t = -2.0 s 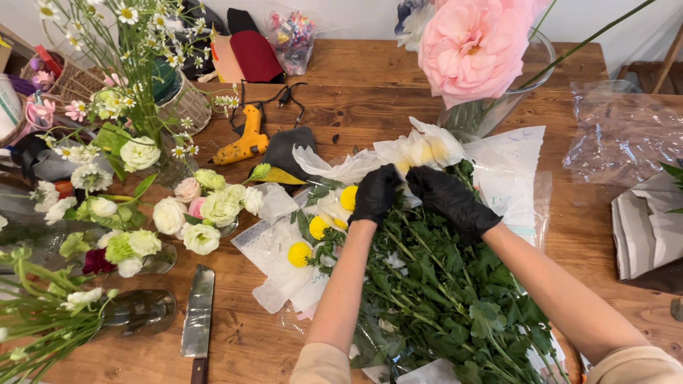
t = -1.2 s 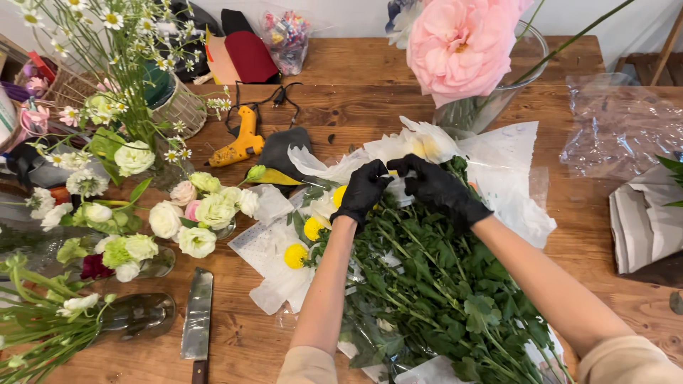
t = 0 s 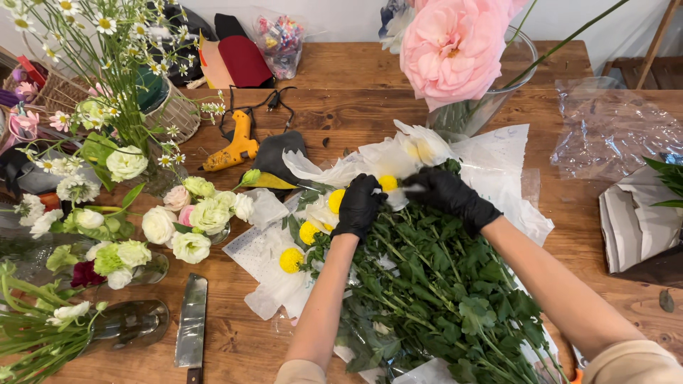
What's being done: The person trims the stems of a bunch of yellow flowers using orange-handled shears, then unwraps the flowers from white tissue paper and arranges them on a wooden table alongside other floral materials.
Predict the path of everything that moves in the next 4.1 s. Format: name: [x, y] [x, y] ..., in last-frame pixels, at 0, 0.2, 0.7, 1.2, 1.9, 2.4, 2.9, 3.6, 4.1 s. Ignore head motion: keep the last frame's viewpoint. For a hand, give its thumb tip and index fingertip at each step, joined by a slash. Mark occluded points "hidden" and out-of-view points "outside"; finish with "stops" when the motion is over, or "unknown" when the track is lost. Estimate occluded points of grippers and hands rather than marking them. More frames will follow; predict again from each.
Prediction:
bunch of yellow pompom flowers: [427, 282] [427, 282] [427, 282] [427, 282] [425, 270] [436, 253] stops
crumpled white tissue paper: [397, 196] [400, 196] [397, 199] [400, 189] [303, 161] [324, 151] stops
thin white tissue paper: [397, 153] [397, 153] [397, 153] [397, 153] [397, 153] [436, 137] [427, 138] stops
left hand: [394, 192]/[384, 187] [398, 196]/[389, 193] [395, 188]/[392, 188] [394, 201]/[387, 194] [368, 163]/[351, 155] [419, 108]/[414, 107] [426, 107]/[419, 102] [433, 110]/[417, 104] [423, 119]/[422, 112]
right hand: [406, 193]/[404, 181] [403, 197]/[402, 186] [396, 197]/[396, 183] [421, 177]/[423, 172] [408, 218]/[400, 203] [449, 121]/[440, 108] [442, 128]/[432, 120] [424, 131]/[421, 122] [421, 141]/[419, 132]

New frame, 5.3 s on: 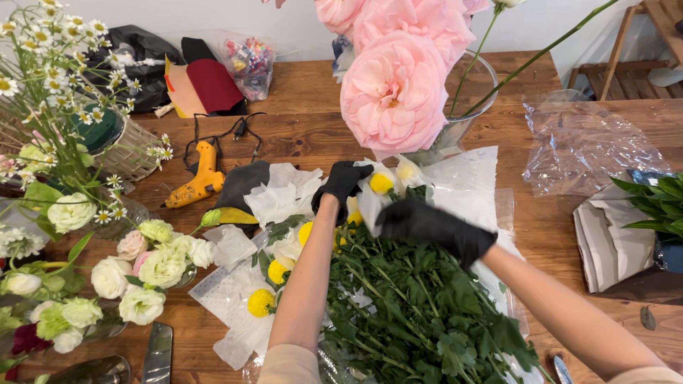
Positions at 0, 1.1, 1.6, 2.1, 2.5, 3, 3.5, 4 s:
thin white tissue paper: [374, 203] [291, 238] [291, 238] [291, 238] [291, 238] hidden hidden hidden
large white tissue paper: [386, 169] [388, 184] [381, 182] [385, 187] [377, 217] [310, 229] [272, 223] [272, 223]
white tissue paper piece: hidden hidden hidden hidden hidden [349, 187] [364, 184] [366, 188]
left hand: [382, 165]/[372, 168] [393, 173]/[380, 170] [373, 157]/[362, 167] [375, 164]/[360, 165] [348, 161]/[338, 165] [281, 156]/[272, 152] [366, 176]/[358, 168] [369, 187]/[359, 178]
right hand: [381, 234]/[378, 228] [410, 197]/[410, 195] [382, 159]/[389, 153] [402, 170]/[402, 164] [414, 210]/[413, 205] [414, 222]/[403, 209] [389, 254]/[380, 250] [390, 236]/[382, 219]

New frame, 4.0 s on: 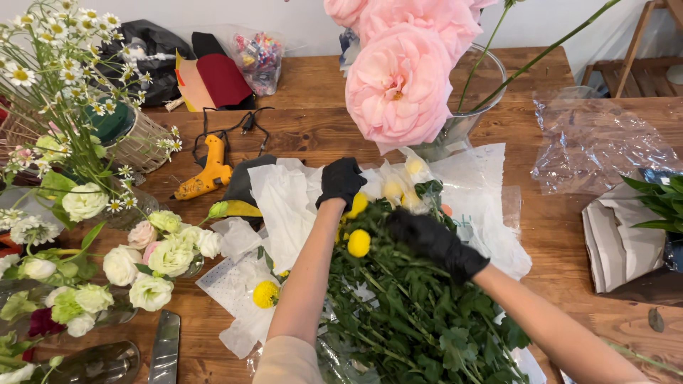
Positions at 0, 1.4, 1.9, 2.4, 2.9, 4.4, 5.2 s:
bunch of yellow pompom flowers: [411, 293] [407, 290] [406, 297] [408, 304] [410, 338] stops
white tissue paper piece: [371, 181] [372, 174] [319, 188] [315, 195] stops
left hand: [374, 180]/[364, 172] [336, 183]/[331, 171] [316, 169]/[317, 158] [384, 214]/[385, 215] [375, 201]/[373, 200] [399, 219]/[392, 186] [386, 202]/[389, 177]
right hand: [394, 228]/[387, 212] [410, 166]/[409, 160] [392, 239]/[392, 245] [396, 266]/[386, 256] [378, 235]/[383, 234] [401, 209]/[400, 188] [394, 197]/[397, 198]

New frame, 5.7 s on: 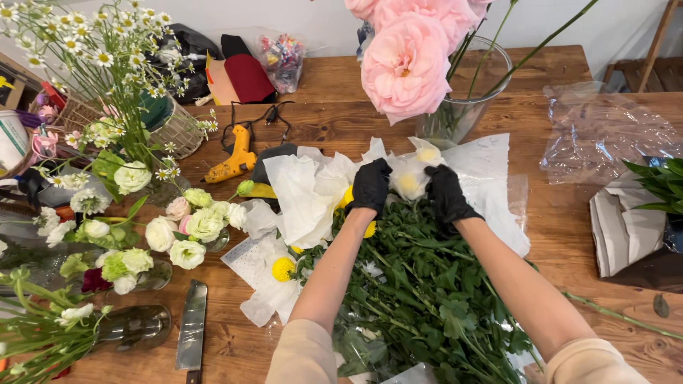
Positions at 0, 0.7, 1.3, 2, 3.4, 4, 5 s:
white tissue paper wrap: [407, 179] [401, 169] [393, 161] [381, 141] stops
small white tissue paper: [428, 154] [428, 154] [428, 154] [428, 154] [445, 155] [451, 154] [440, 166]
left hand: [396, 175]/[395, 166] [385, 181]/[388, 185] [360, 147]/[359, 150] [432, 164]/[418, 154] [458, 145]/[445, 141] [458, 155]/[449, 150] [446, 168]/[441, 152]
right hand: [416, 162]/[426, 163] [421, 193]/[425, 188] [394, 216]/[407, 197] [442, 200]/[460, 169] [451, 158]/[458, 158] [448, 152]/[455, 145] [488, 151]/[490, 153]

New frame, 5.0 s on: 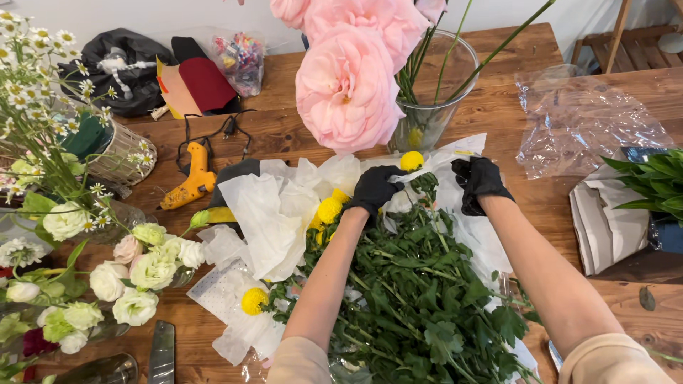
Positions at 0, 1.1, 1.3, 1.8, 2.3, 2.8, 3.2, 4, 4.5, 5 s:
small white tissue paper: [411, 179] [394, 180] [383, 162] [375, 162] hidden hidden hidden hidden hidden hidden
left hand: [416, 183]/[410, 166] [378, 172]/[373, 157] [414, 195]/[407, 178] [391, 188]/[369, 176] [392, 164]/[383, 168] [386, 173]/[379, 169] [386, 177]/[379, 175] [388, 180]/[379, 186] [394, 194]/[387, 187] [383, 198]/[380, 194]
right hand: [460, 158]/[462, 159] [434, 204]/[440, 170] [419, 208]/[414, 195] [394, 209]/[398, 190] [396, 197]/[406, 193] [376, 180]/[375, 164] [372, 177]/[385, 172] [388, 178]/[398, 183] [390, 193]/[398, 188] [394, 168]/[401, 161]

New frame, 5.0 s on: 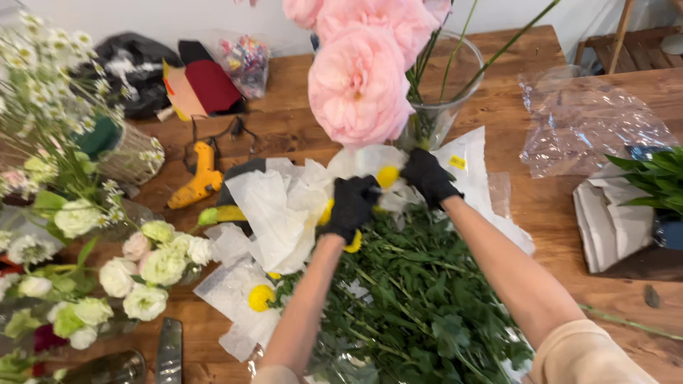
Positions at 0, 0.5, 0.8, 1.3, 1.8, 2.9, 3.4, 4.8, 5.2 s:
left hand: [386, 193]/[384, 189] [400, 188]/[394, 177] [401, 182]/[396, 175] [388, 188]/[389, 174] [396, 171]/[393, 168] [395, 181]/[387, 175] [383, 190]/[378, 185] [413, 194]/[404, 169] [416, 191]/[411, 188]
right hand: [396, 164]/[403, 157] [379, 164]/[392, 156] [391, 158]/[397, 160] [383, 171]/[390, 181] [390, 183]/[381, 161] [397, 175]/[398, 162] [402, 161]/[406, 158] [418, 187]/[421, 189] [409, 193]/[425, 191]

